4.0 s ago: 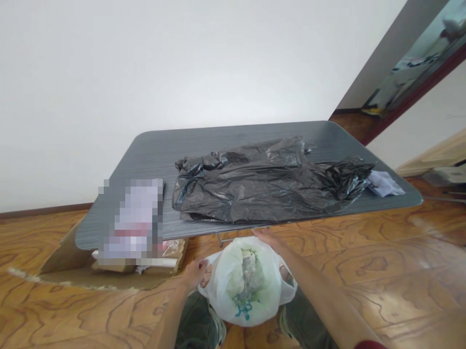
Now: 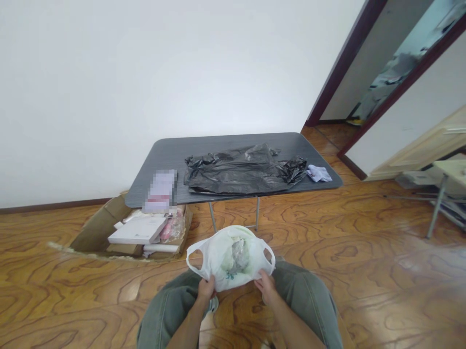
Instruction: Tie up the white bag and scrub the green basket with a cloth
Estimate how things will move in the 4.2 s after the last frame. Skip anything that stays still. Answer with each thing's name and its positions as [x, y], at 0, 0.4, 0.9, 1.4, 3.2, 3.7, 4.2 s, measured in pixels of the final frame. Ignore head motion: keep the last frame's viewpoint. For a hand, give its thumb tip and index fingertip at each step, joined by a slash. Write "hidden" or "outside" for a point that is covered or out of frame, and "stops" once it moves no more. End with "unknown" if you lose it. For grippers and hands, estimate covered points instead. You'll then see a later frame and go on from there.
white plastic bag: [233, 258] [233, 259] [235, 255] [233, 259] [243, 292] [251, 315] [242, 292]
left hand: [219, 272]/[216, 280] [211, 271]/[208, 277] [206, 249]/[199, 245] [208, 234]/[204, 244] unknown

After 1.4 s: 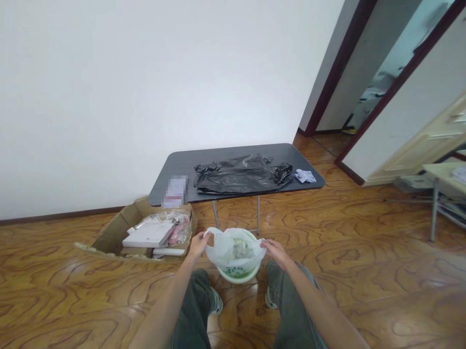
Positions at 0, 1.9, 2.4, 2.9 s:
white plastic bag: [235, 252] [240, 261] [243, 264] [239, 258]
right hand: [259, 239]/[260, 246] [291, 196]/[288, 205] [290, 185]/[284, 197] [301, 179]/[299, 192]

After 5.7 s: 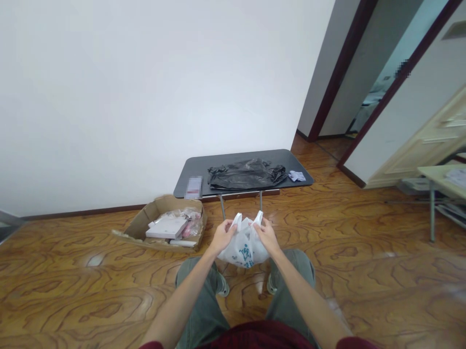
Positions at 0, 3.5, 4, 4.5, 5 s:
left hand: [239, 224]/[237, 225] [232, 229]/[227, 231] [240, 231]/[240, 230] [242, 229]/[241, 232] [242, 226]/[232, 210]

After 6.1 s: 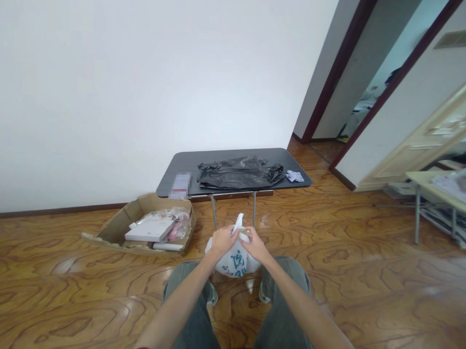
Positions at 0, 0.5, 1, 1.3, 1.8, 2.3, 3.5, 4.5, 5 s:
left hand: [238, 230]/[235, 233] [240, 230]/[240, 235] [240, 232]/[240, 236] [233, 228]/[231, 238] [230, 224]/[226, 240] [225, 223]/[224, 233] [227, 226]/[220, 232] [226, 228]/[227, 233] [222, 228]/[223, 234]
right hand: [240, 241]/[238, 233] [243, 243]/[240, 237] [240, 243]/[237, 242] [243, 236]/[240, 245] [246, 241]/[242, 245] [253, 248]/[253, 260] [253, 247]/[257, 244] [244, 242]/[239, 251] [245, 248]/[243, 258]

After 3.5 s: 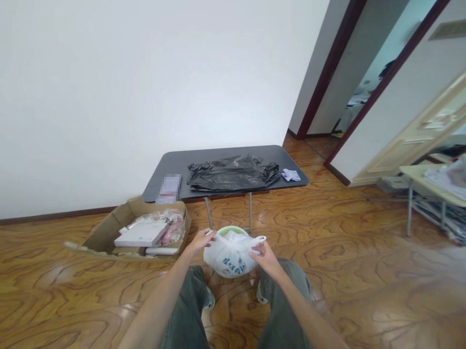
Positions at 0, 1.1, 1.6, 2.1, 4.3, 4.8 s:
left hand: [221, 230]/[214, 237] [221, 231]/[222, 237] [217, 231]/[218, 237] [227, 233]/[227, 238] [231, 246]/[230, 235] [230, 245]/[234, 239]
right hand: [248, 252]/[253, 247] [239, 245]/[235, 254] [241, 251]/[239, 262] [230, 246]/[232, 249] [234, 235]/[230, 243] [234, 238]/[232, 248]

